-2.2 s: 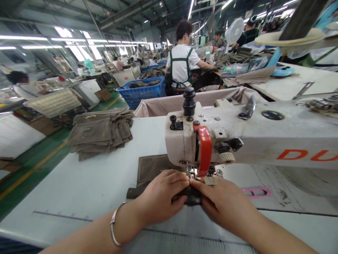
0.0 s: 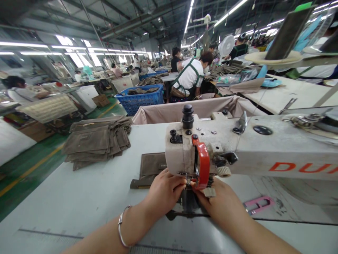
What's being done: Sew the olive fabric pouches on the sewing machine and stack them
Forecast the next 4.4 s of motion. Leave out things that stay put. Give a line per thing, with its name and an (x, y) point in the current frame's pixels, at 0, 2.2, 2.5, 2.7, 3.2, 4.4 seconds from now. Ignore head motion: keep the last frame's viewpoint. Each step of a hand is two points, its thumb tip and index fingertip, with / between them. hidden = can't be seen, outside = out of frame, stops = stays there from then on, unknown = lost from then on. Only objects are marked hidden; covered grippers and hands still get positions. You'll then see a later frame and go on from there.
olive fabric pouch: (157, 169) (96, 127) (91, 139) stops
olive fabric pouch: hidden hidden (133, 217) (134, 240) outside outside
left hand: (184, 184)/(187, 185) (82, 139)/(85, 143) (140, 222)/(143, 194) (153, 211)/(150, 197) outside/(161, 234) (156, 245)/(160, 240)

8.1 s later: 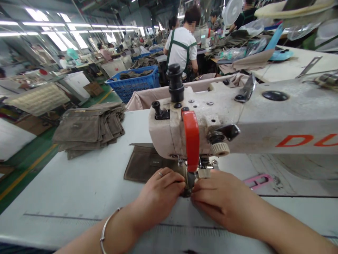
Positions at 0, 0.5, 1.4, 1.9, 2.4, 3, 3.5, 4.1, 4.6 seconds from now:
olive fabric pouch: (156, 167) (155, 166) (156, 166) (154, 164) (154, 165) (154, 164) (156, 157) stops
left hand: (182, 189)/(189, 188) (184, 189)/(189, 189) (183, 187)/(189, 187) (181, 180)/(185, 181) (183, 188)/(191, 181) (184, 182)/(188, 181) (182, 178)/(186, 177) (182, 175)/(186, 175) (183, 175)/(185, 179)
right hand: (195, 200)/(190, 205) (197, 193)/(191, 195) (196, 195)/(187, 194) (191, 187)/(187, 182) (191, 190)/(188, 191) (195, 192)/(185, 189) (195, 188)/(188, 188) (199, 188)/(190, 187) (199, 189)/(188, 185)

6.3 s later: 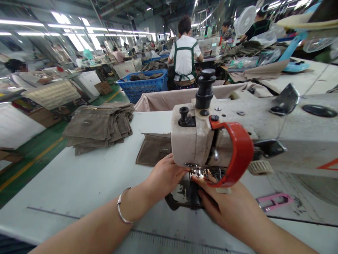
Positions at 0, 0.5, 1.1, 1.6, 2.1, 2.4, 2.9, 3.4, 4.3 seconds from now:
olive fabric pouch: (165, 151) (164, 152) (154, 206) (159, 199) (163, 205) (170, 208) (186, 211) (184, 220) (176, 205)
left hand: (188, 169)/(192, 172) (186, 168)/(191, 168) (181, 186)/(188, 179) (181, 191)/(189, 184) (178, 179)/(178, 187) (159, 185)/(153, 180) (156, 179)/(179, 202) (179, 242)/(195, 194) (165, 246)/(200, 203)
right hand: (204, 190)/(195, 181) (203, 189)/(194, 180) (197, 195)/(188, 184) (201, 197)/(193, 193) (201, 194)/(197, 196) (203, 194)/(196, 195) (196, 199)/(187, 195) (195, 207)/(192, 206) (196, 230)/(193, 228)

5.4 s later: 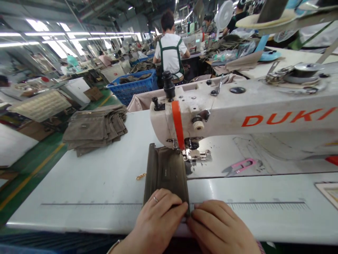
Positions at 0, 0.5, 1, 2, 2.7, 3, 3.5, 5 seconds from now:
olive fabric pouch: (167, 178) (167, 178) (166, 173) (160, 141) (158, 137) (159, 178) (156, 179) (154, 149)
left hand: (181, 212)/(191, 208) (181, 214)/(190, 214) (182, 201)/(188, 204) (178, 161)/(182, 161) (177, 153)/(181, 152) (174, 171)/(182, 166) (183, 202)/(187, 182) (176, 164)/(180, 161)
right hand: (198, 225)/(189, 224) (202, 225)/(191, 221) (196, 214)/(186, 205) (192, 172)/(182, 166) (191, 168)/(183, 164) (195, 173)/(184, 172) (194, 177)/(184, 178) (194, 163)/(198, 167)

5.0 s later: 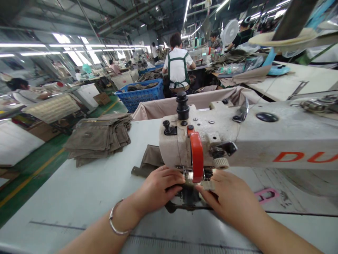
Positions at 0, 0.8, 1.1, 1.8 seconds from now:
left hand: (182, 186)/(187, 183) (186, 180)/(189, 180) stops
right hand: (203, 187)/(207, 192) (200, 184)/(196, 185) (200, 182)/(196, 184) (199, 180)/(196, 179)

